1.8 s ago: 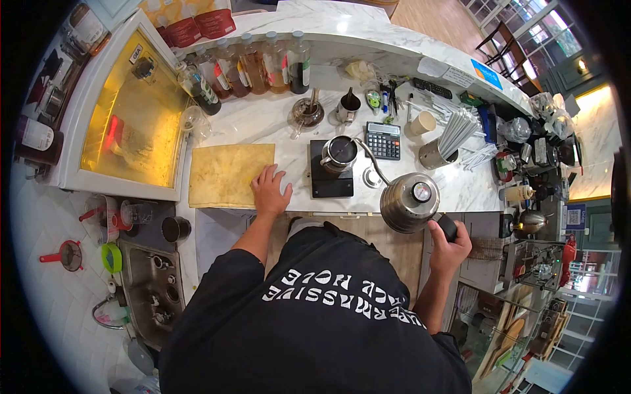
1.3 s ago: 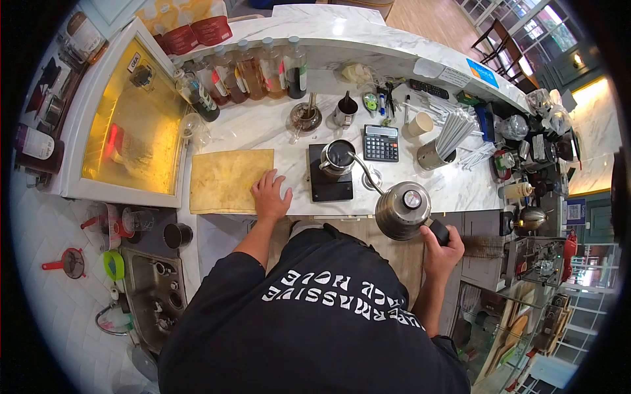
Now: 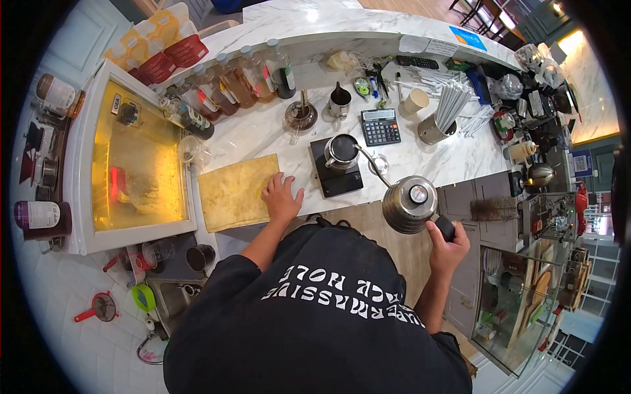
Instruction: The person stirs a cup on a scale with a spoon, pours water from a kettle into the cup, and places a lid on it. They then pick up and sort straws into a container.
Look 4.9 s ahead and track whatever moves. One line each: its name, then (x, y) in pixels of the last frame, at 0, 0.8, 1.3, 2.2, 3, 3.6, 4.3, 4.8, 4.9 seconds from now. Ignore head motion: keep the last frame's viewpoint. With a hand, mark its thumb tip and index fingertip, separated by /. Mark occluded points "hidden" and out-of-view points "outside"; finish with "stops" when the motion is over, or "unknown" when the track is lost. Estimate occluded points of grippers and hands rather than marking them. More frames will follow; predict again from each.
steel gooseneck kettle: (409, 204) (402, 204) (396, 205) (284, 199) (263, 188) stops
small round metal lid: (379, 164) (379, 164) (379, 164) (379, 164) (379, 164) (379, 164) (384, 176) (392, 179) (391, 176)
left hand: (300, 189)/(292, 176) (296, 194)/(291, 179) (291, 205)/(287, 191) (245, 234)/(236, 226) (243, 228)/(236, 222) (258, 229)/(252, 223) (344, 208)/(342, 202) (336, 203)/(326, 192) (333, 198)/(323, 187)
right hand: (427, 220)/(440, 229) (422, 220)/(432, 232) (425, 226)/(430, 235) (310, 203)/(318, 212) (276, 194)/(290, 203) (341, 190)/(344, 190) (385, 188)/(384, 170) (394, 184)/(392, 171) (395, 171)/(391, 163)

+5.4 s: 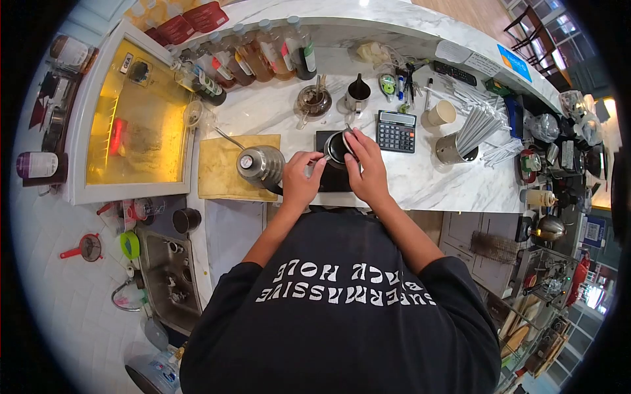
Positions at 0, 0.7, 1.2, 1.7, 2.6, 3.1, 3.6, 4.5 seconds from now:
white wrapped straw: hidden hidden hidden hidden hidden (488, 166) (540, 185) (540, 189)
white wrapped straw: hidden hidden hidden hidden hidden hidden (496, 159) (510, 174)
left hand: (323, 159)/(319, 152) (320, 163)/(318, 155) (349, 176)/(345, 166) (446, 176)/(447, 169) (477, 170)/(475, 164) (500, 172)/(498, 166) (492, 173)/(486, 165) (497, 176)/(496, 174)
right hand: (351, 153)/(350, 132) (345, 165)/(344, 142) (414, 178)/(421, 164) (465, 163)/(466, 156) (498, 170)/(501, 161) (499, 170)/(501, 165) (536, 194)/(542, 191) (541, 196)/(547, 194)

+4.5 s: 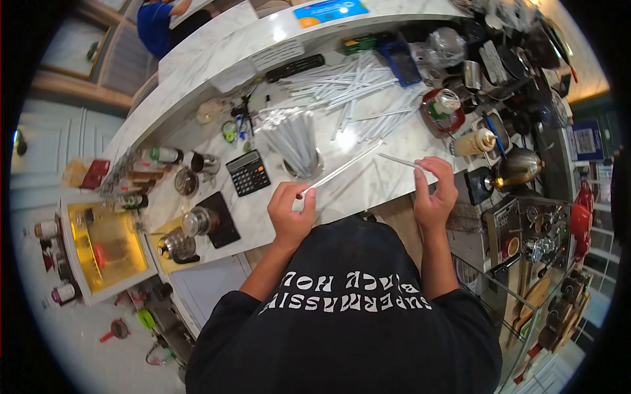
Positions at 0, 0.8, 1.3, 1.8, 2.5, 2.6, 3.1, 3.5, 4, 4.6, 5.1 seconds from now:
white wrapped straw: (404, 163) (298, 131) hidden hidden hidden hidden hidden hidden hidden hidden hidden
white wrapped straw: (340, 169) (237, 222) (249, 169) (274, 150) hidden hidden hidden hidden hidden hidden hidden
left hand: (310, 188)/(306, 186) (210, 236)/(204, 237) (247, 160)/(234, 159) (279, 137)/(270, 131) (285, 153)/(268, 138) (291, 152)/(274, 137) (295, 150)/(282, 135) (301, 156)/(288, 138) (299, 160)/(293, 140) (286, 157)/(279, 134) (287, 155)/(284, 139)
right hand: (417, 170)/(422, 163) (305, 142)/(305, 122) (345, 168)/(351, 154) (344, 176)/(349, 164) (301, 133)/(307, 128) (298, 132)/(306, 129) (300, 134)/(310, 115) (303, 139)/(309, 134) (303, 145)/(307, 128) (315, 145)/(308, 125) (309, 141)/(308, 129)

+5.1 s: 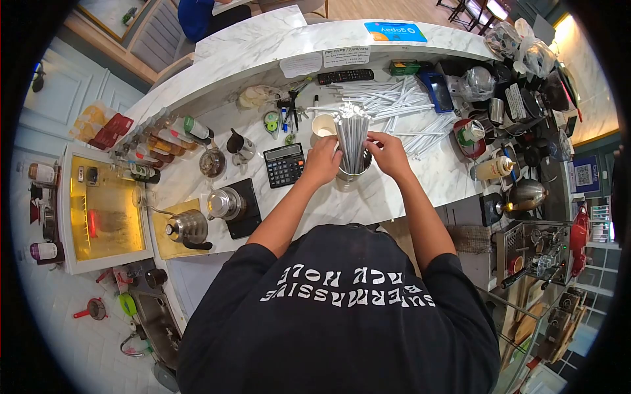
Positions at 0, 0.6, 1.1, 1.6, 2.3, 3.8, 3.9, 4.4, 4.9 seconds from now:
white wrapped straw: hidden hidden hidden hidden hidden (379, 172) (364, 175) (319, 158) (334, 122)
white wrapped straw: hidden hidden hidden hidden hidden (413, 155) (417, 156) (367, 132) hidden
left hand: (339, 152)/(338, 136) (344, 146)/(338, 134) (338, 150)/(330, 133) (342, 191)/(332, 176) (400, 158)/(393, 144) (356, 181)/(345, 169) (339, 181)/(326, 169) (291, 156)/(281, 142) (338, 130)/(322, 101)
right hand: (365, 141)/(365, 130) (360, 143)/(364, 141) (359, 143)/(365, 136) (408, 152)/(411, 149) (426, 135)/(426, 133) (424, 168)/(424, 166) (420, 161)/(420, 157) (368, 141)/(372, 129) (382, 156)/(389, 143)

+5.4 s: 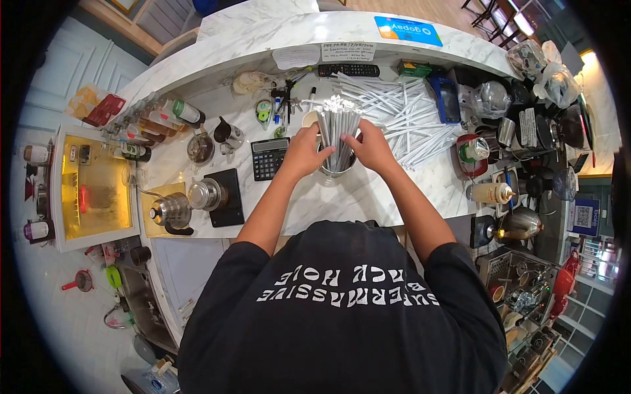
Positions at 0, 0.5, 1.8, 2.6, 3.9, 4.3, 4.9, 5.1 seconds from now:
white wrapped straw: hidden hidden hidden (396, 136) (354, 178) (317, 184) (328, 135) hidden
white wrapped straw: hidden hidden hidden hidden (447, 161) (398, 147) (355, 140) (355, 140)
left hand: (333, 149)/(321, 121) (329, 147)/(323, 129) (391, 163)/(384, 148) (392, 143)/(387, 140) (349, 178)/(345, 174) (306, 181)/(300, 177) (324, 141)/(314, 127) (320, 142)/(301, 124)
right hand: (343, 135)/(352, 123) (344, 143)/(350, 132) (411, 140)/(413, 136) (407, 142)/(411, 139) (469, 154)/(472, 153) (418, 136)/(425, 130) (379, 154)/(383, 147) (383, 158)/(386, 153)

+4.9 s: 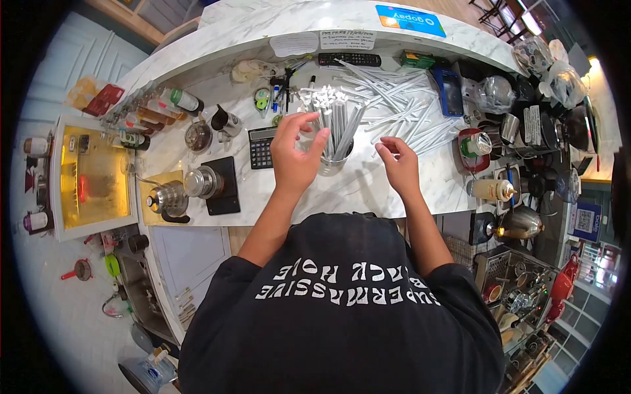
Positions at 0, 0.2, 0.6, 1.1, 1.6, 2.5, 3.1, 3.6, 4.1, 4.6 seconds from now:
left hand: (319, 128)/(308, 114) (315, 130)/(296, 112) (331, 139)/(318, 117) (320, 132)/(315, 120) (322, 132)/(315, 120) (308, 148)/(303, 134) (307, 149)/(300, 135) (320, 128)/(316, 118) (318, 126)/(317, 121) (321, 139)/(312, 118)
right hand: (377, 145)/(381, 138) (381, 149)/(384, 143) (351, 124)/(362, 98) (348, 127)/(347, 103) (340, 138)/(354, 105) (350, 139)/(352, 136) (339, 121)/(347, 116) (342, 128)/(355, 96) (332, 125)/(338, 95) (342, 126)/(347, 97)

